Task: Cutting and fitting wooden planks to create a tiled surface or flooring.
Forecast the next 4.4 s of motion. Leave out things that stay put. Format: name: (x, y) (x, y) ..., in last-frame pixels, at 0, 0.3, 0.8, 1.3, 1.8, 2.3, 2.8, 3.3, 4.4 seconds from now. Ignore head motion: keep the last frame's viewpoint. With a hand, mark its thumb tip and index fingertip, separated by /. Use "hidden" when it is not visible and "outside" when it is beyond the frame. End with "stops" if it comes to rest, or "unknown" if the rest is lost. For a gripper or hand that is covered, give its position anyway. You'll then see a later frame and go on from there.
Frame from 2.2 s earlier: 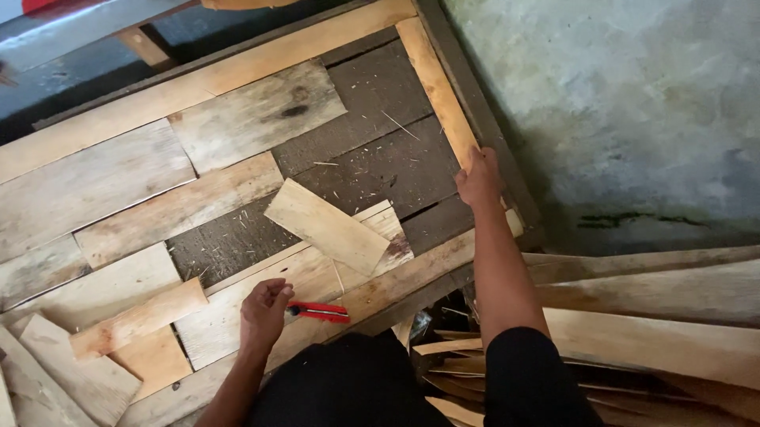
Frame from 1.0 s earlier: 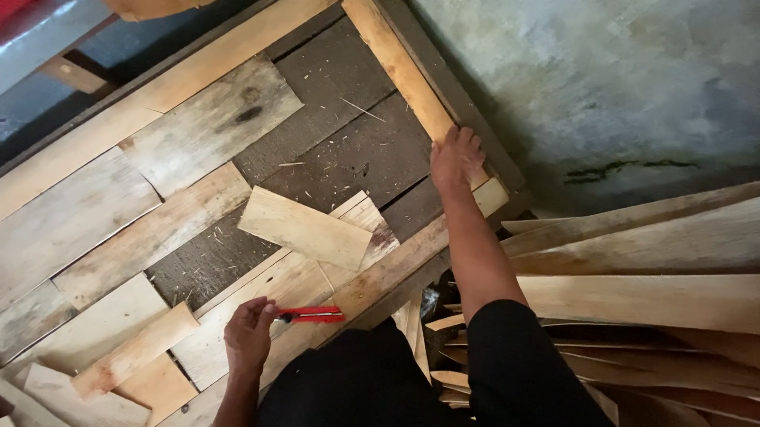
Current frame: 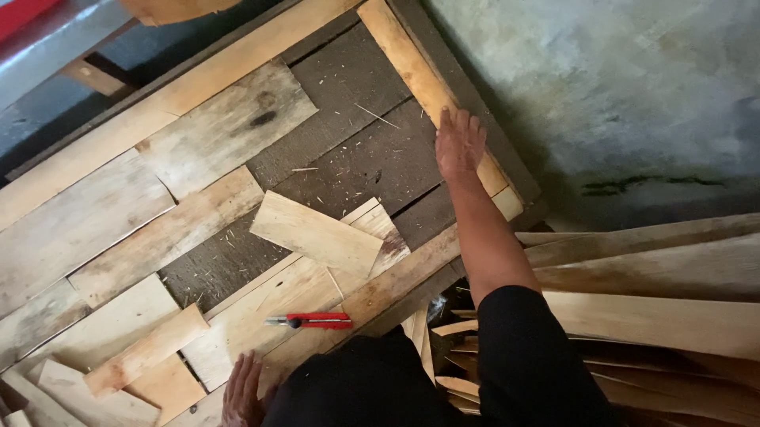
narrow orange wood strip: (430, 95) (429, 97) (427, 95) (428, 95) (429, 95) (432, 96) (428, 119) stops
left hand: (275, 382)/(258, 359) (276, 380)/(257, 362) (277, 379)/(262, 360) (280, 379)/(266, 359) (277, 386)/(272, 363) (276, 383)/(274, 362) (273, 388)/(272, 365) (260, 400)/(217, 385) (265, 403)/(231, 386)
right hand: (440, 135)/(448, 110) (438, 132)/(445, 108) (440, 136)/(447, 107) (442, 142)/(448, 107) (440, 143)/(449, 105) (442, 146)/(454, 107) (444, 145)/(463, 118) (467, 231)/(502, 222) (460, 230)/(486, 217)

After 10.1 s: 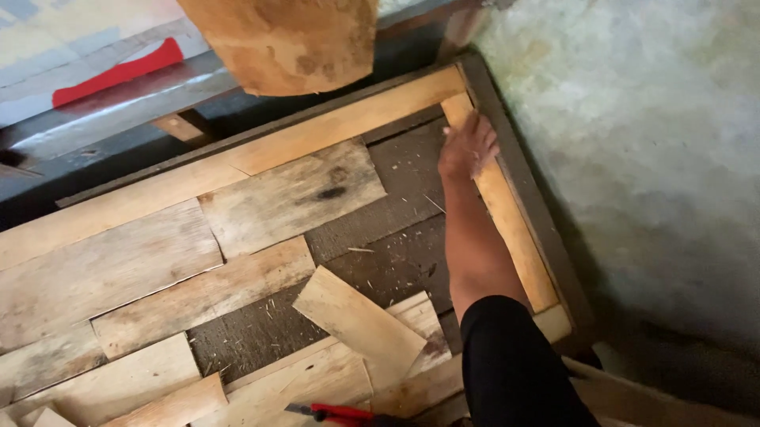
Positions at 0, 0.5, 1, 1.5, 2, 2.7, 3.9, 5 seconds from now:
narrow orange wood strip: (499, 202) (535, 201) stops
short pale veneer plank: (359, 321) (359, 321) (359, 321) (359, 321) (359, 321) (359, 321) (359, 321) (397, 316)
right hand: (452, 129)/(477, 112) (522, 301)/(561, 298) (541, 332)/(590, 338) (544, 334)/(605, 347) (542, 335)/(606, 346) (544, 334)/(606, 349) (504, 339)/(557, 338) (410, 333)/(416, 304)

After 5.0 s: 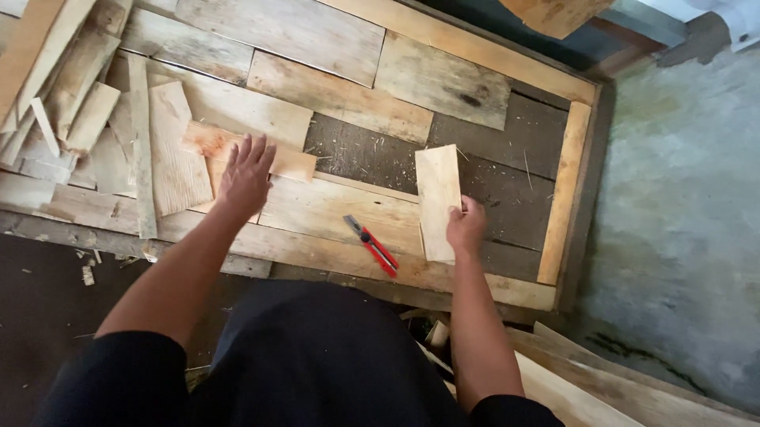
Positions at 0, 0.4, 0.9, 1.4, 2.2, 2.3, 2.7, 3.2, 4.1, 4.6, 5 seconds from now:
short pale veneer plank: (439, 203) (373, 244) (320, 255) (331, 266) stops
short pinkish veneer strip: (249, 152) (251, 157) (244, 183) (208, 215) (201, 233) stops
pile of veneer offcuts: (62, 77) (62, 77) (62, 77) (62, 77) (62, 77) (62, 77) (62, 77) (62, 77) (62, 77) (25, 118) outside
left hand: (273, 180)/(271, 143) (272, 179)/(276, 146) (262, 207)/(274, 186) (238, 239)/(235, 204) (244, 204)/(207, 180) (238, 201)/(205, 177) (212, 191)/(190, 174) (205, 205)/(148, 180) (167, 182)/(124, 173) (58, 194)/(55, 192) (35, 172)/(45, 163)
right hand: (451, 211)/(464, 196) (391, 241)/(390, 234) (334, 246)/(329, 234) (361, 239)/(362, 229) (376, 248)/(380, 239) stops

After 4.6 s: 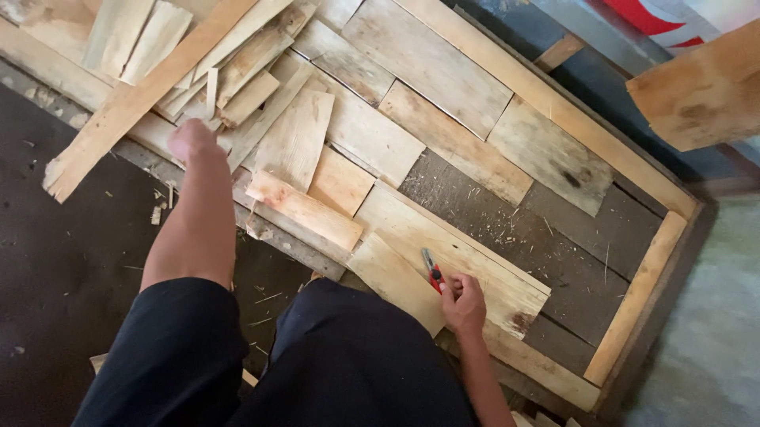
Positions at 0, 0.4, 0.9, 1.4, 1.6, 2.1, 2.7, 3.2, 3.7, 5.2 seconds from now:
red utility knife: (435, 274) (434, 274) (432, 273) (432, 273) (431, 275) (431, 276) (445, 283) (454, 287) (553, 288) (538, 301)
wide stained veneer sheet: hidden (264, 48) (273, 44) (274, 49) (276, 48) (210, 22) (262, 40) (366, 94) (469, 191) (467, 229)
pile of veneer offcuts: (214, 59) (202, 48) (196, 37) (206, 50) (204, 54) (241, 65) (296, 81) stops
left hand: (202, 126)/(198, 123) (200, 103)/(210, 99) (201, 78)/(206, 73) (236, 129)/(208, 85) (218, 128)/(208, 97) (202, 51)/(199, 55) (195, 71)/(196, 54) (314, 168)/(313, 151) (366, 207)/(380, 194) (413, 188)/(411, 184)
right hand: (442, 285)/(454, 277) (441, 285)/(452, 276) (440, 284)/(451, 276) (441, 284)/(451, 277) (439, 286)/(450, 280) (439, 288)/(450, 280) (446, 293)/(451, 277) (460, 282)/(451, 264) (535, 272)/(548, 259) (521, 289)/(533, 289)

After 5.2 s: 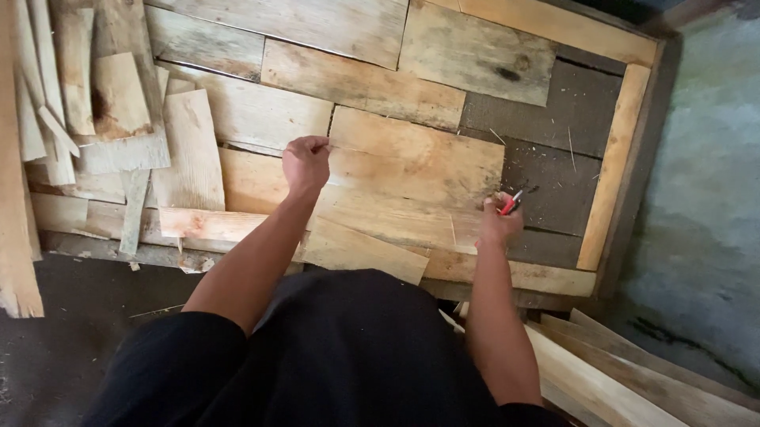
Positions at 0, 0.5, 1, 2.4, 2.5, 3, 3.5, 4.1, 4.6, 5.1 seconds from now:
red utility knife: (508, 206) (501, 203) (505, 204) (507, 204) (509, 212) (516, 225) (508, 210) (356, 172) (347, 168) (344, 167)
left hand: (330, 146)/(326, 141) (329, 145)/(326, 142) (330, 143)/(325, 141) (323, 147)/(317, 146) (322, 146)/(316, 146) (321, 147)/(313, 147) (321, 154)/(315, 154) (366, 228)/(344, 184) stops
right hand: (488, 200)/(501, 195) (487, 199)/(492, 197) (491, 199)/(494, 195) (494, 196)/(498, 200) (499, 200)/(503, 202) (511, 215)/(515, 216) (498, 210)/(508, 199) (373, 180)/(358, 166) (366, 175)/(351, 163) (362, 174)/(347, 161)

